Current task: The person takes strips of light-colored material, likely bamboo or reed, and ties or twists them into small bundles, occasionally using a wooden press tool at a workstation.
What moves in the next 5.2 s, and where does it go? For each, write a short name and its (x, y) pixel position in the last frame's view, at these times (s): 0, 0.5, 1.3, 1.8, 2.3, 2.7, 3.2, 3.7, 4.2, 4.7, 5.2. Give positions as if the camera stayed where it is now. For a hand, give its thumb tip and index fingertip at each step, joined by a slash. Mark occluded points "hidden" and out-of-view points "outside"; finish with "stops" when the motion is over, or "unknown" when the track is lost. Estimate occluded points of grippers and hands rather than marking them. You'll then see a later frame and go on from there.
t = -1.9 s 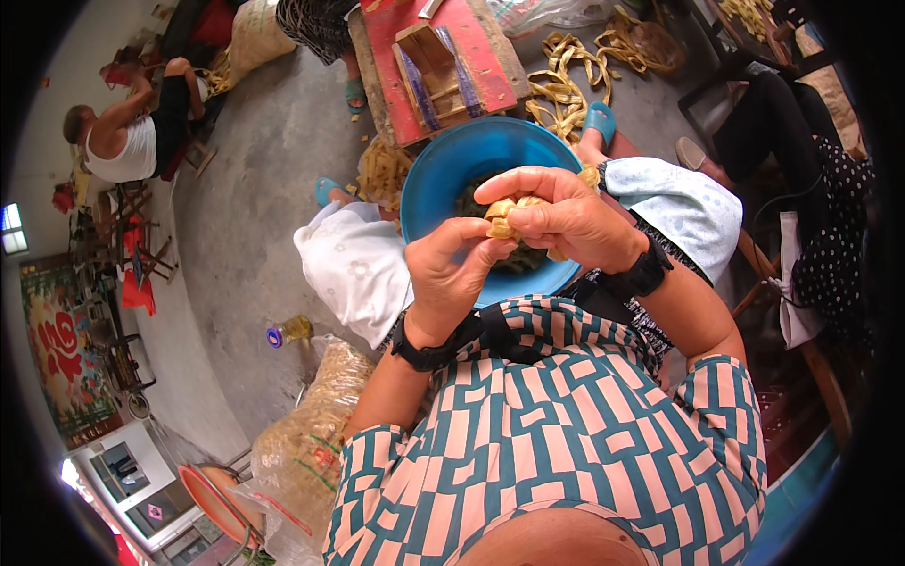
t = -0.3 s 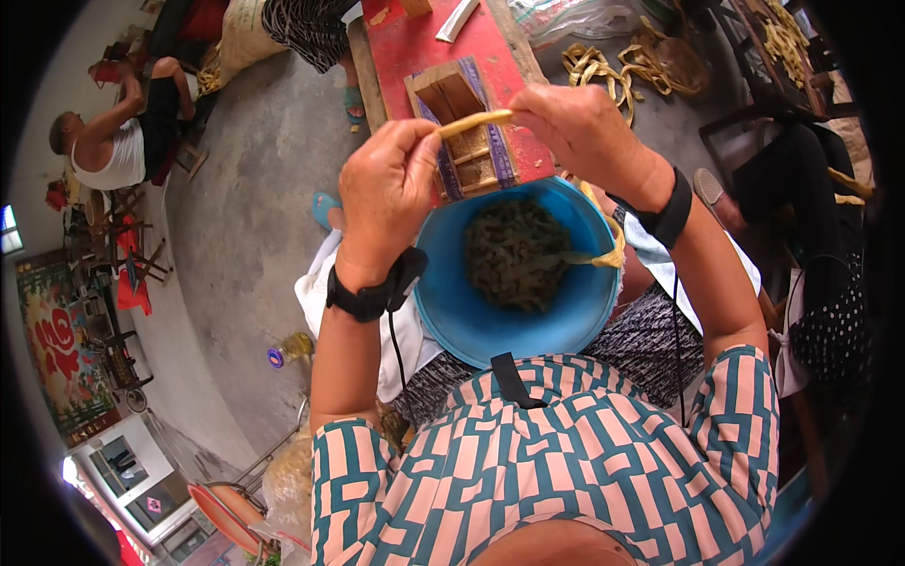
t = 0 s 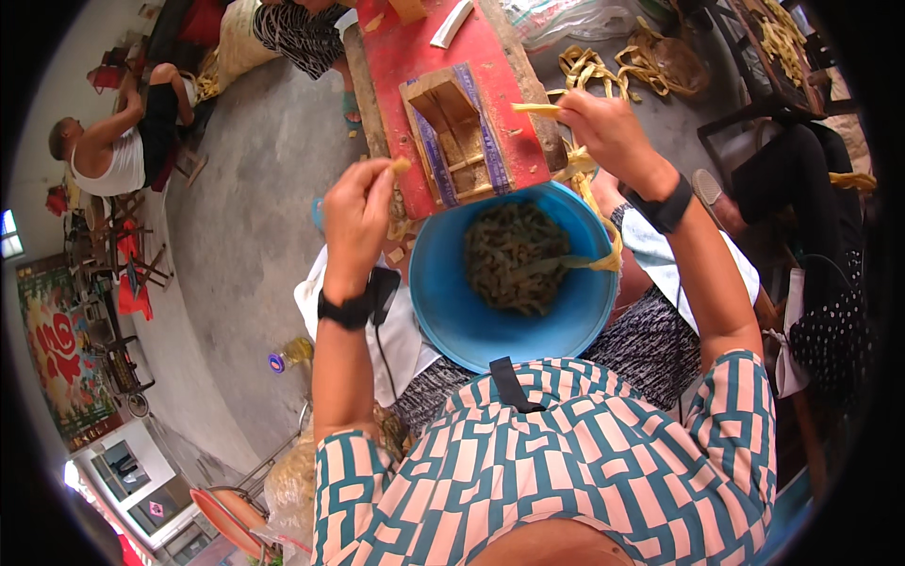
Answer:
long pale yellow strip: (540, 109) (520, 294) (504, 323) (527, 330) (518, 330) (512, 298) (502, 299) (497, 311) (507, 315) (482, 199) (517, 125)
left hand: (399, 176)/(404, 170) (502, 299)/(512, 307) (484, 411)/(496, 395) (523, 357)/(521, 357) (500, 331)/(492, 334) (489, 336)/(502, 332) (503, 315)/(497, 314) (451, 309)/(455, 314) (503, 329)/(495, 316) (445, 218)/(448, 213) (405, 179)/(412, 174)
right hand: (554, 121)/(558, 118) (526, 298)/(527, 286) (523, 346)/(511, 334) (529, 341)/(522, 352) (536, 330)/(524, 328) (519, 295)/(510, 281) (503, 308)/(480, 272) (533, 309)/(531, 300) (532, 320)/(532, 316) (532, 193)/(529, 190) (536, 133)/(538, 127)

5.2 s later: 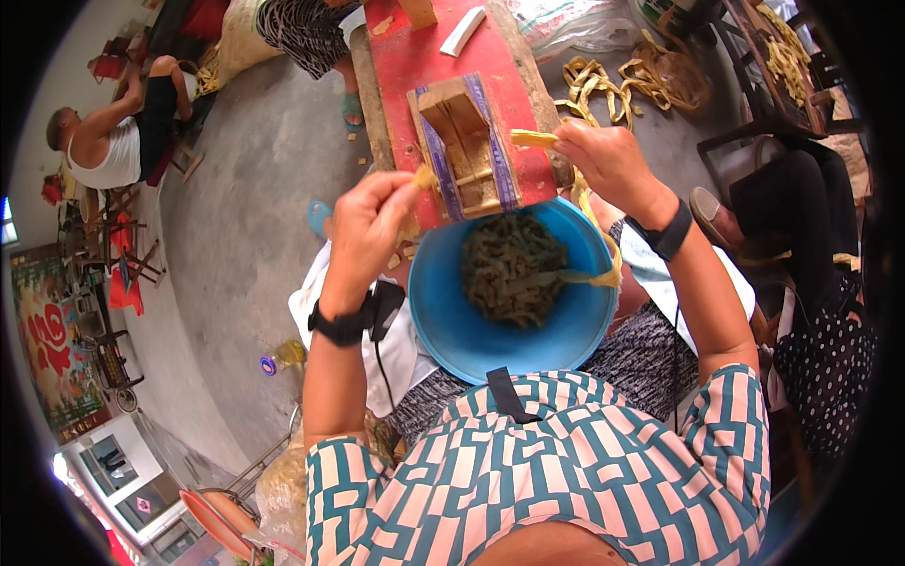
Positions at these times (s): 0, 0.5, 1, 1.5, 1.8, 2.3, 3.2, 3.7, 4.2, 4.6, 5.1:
long pale yellow strip: (536, 139) (518, 337) (465, 419) (510, 340) (520, 324) (529, 320) (510, 330) (524, 329) (509, 225) (496, 123) (507, 292)
left hand: (418, 190)/(425, 185) (508, 332)/(518, 345) (403, 531)/(435, 520) (513, 374)/(515, 369) (525, 371)/(524, 370) (488, 343)/(504, 334) (449, 320)/(455, 326) (512, 346)/(513, 324) (471, 238)/(469, 228) (416, 149)/(417, 148) (491, 275)/(507, 290)
right hand: (555, 149)/(558, 142) (542, 321)/(529, 309) (528, 344)/(521, 333) (528, 359)/(524, 372) (542, 336)/(532, 346) (536, 325)/(528, 306) (564, 322)/(539, 285) (553, 330)/(557, 328) (545, 225)/(560, 220) (516, 117)/(529, 119) (536, 279)/(535, 270)

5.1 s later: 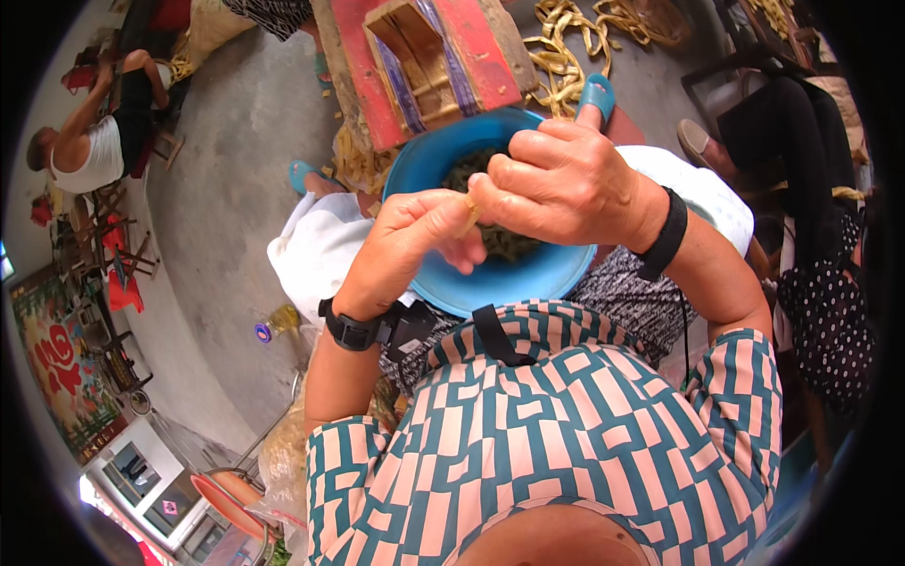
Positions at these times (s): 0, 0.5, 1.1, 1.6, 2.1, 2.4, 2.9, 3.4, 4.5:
long pale yellow strip: (471, 212) (412, 234) (494, 225) (510, 226) (503, 235) (489, 250) (489, 239) (496, 225) (480, 221)
left hand: (451, 193)/(475, 214) (336, 339)/(410, 331) (507, 273)/(510, 258) (470, 247)/(480, 230) (512, 256)/(500, 254) (434, 247)/(439, 258) (479, 247)/(477, 216) (463, 242)/(461, 231) (466, 215)/(485, 221)
right hand: (503, 196)/(499, 184) (507, 235)/(499, 219) (511, 238)/(512, 251) (515, 231)/(507, 217) (508, 238)/(481, 207) (536, 241)/(507, 203) (524, 241)/(529, 237) (546, 222)/(545, 219) (516, 210)/(511, 202)

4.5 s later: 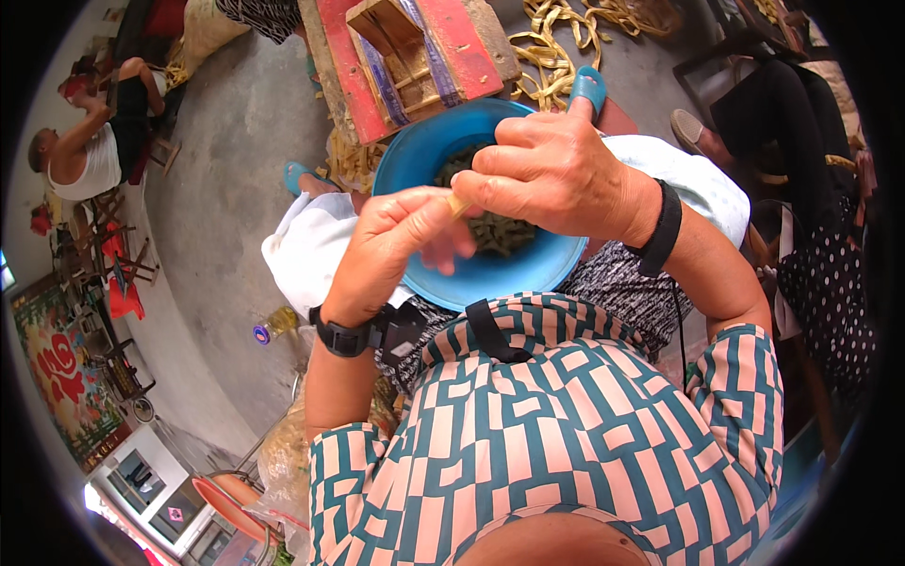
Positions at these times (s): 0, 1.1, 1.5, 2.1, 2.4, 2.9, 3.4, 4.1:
long pale yellow strip: (457, 205) (491, 229) (504, 238) (479, 213) (469, 226) (518, 186) (467, 239) (469, 247)
left hand: (441, 199)/(465, 207) (475, 264)/(461, 259) (456, 272)/(453, 261) (464, 248)/(462, 237) (462, 243)/(455, 230) (286, 215)/(299, 217) (430, 230)/(433, 262) (426, 248)/(424, 214)
right hand: (493, 192)/(487, 183) (482, 214)/(483, 233) (513, 226)/(510, 226) (478, 211)/(464, 189) (468, 223)/(443, 203) (560, 173)/(537, 150) (502, 244)/(490, 221) (517, 246)/(521, 240)

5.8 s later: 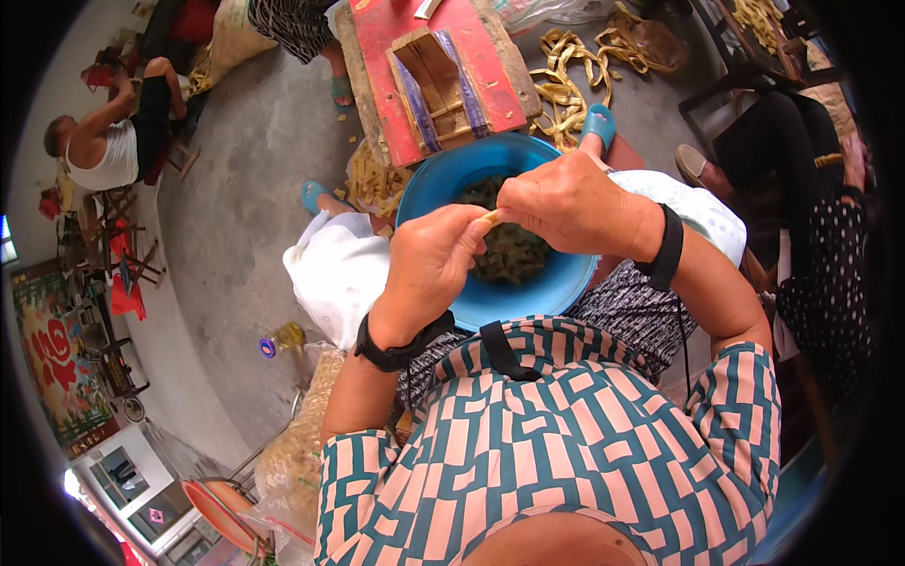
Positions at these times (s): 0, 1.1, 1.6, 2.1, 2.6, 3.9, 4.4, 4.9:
long pale yellow strip: (493, 216) (479, 226) (493, 224) (506, 231) (507, 241) (510, 269) (513, 272) (506, 231)
left hand: (483, 221)/(491, 217) (485, 277)/(483, 268) (499, 267)/(503, 255) (476, 242)/(472, 223) (486, 249)/(482, 232) (476, 261)/(476, 290) (508, 281)/(507, 242) (471, 241)/(476, 220)
right hand: (507, 221)/(527, 208) (506, 245)/(507, 230) (509, 234)/(508, 242) (503, 232)/(502, 224) (508, 237)/(483, 209) (547, 266)/(552, 257) (537, 271)/(550, 269) (538, 231)/(554, 221)

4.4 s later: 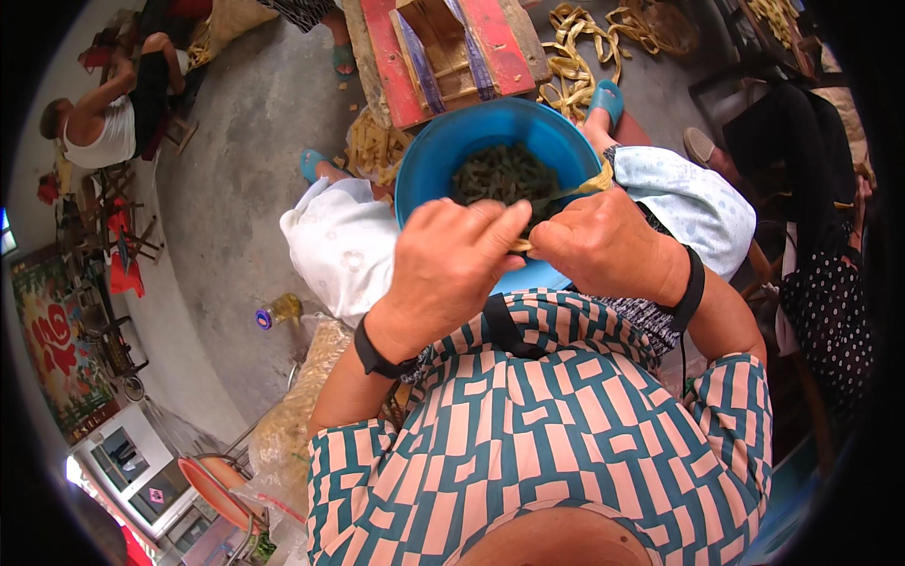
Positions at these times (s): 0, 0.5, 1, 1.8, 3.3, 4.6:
long pale yellow strip: (520, 246) (514, 200) (475, 57) (511, 199) (503, 214) (509, 228)
left hand: (514, 255)/(515, 212) (475, 210)/(482, 188) (401, 78)/(404, 80) (489, 200)/(504, 178) (503, 252)/(506, 247) (509, 247)/(499, 246)
right hand: (546, 246)/(561, 245) (548, 202)/(566, 192) (509, 50)/(525, 48) (532, 197)/(545, 194) (508, 222)/(504, 238) (509, 227)/(495, 207)

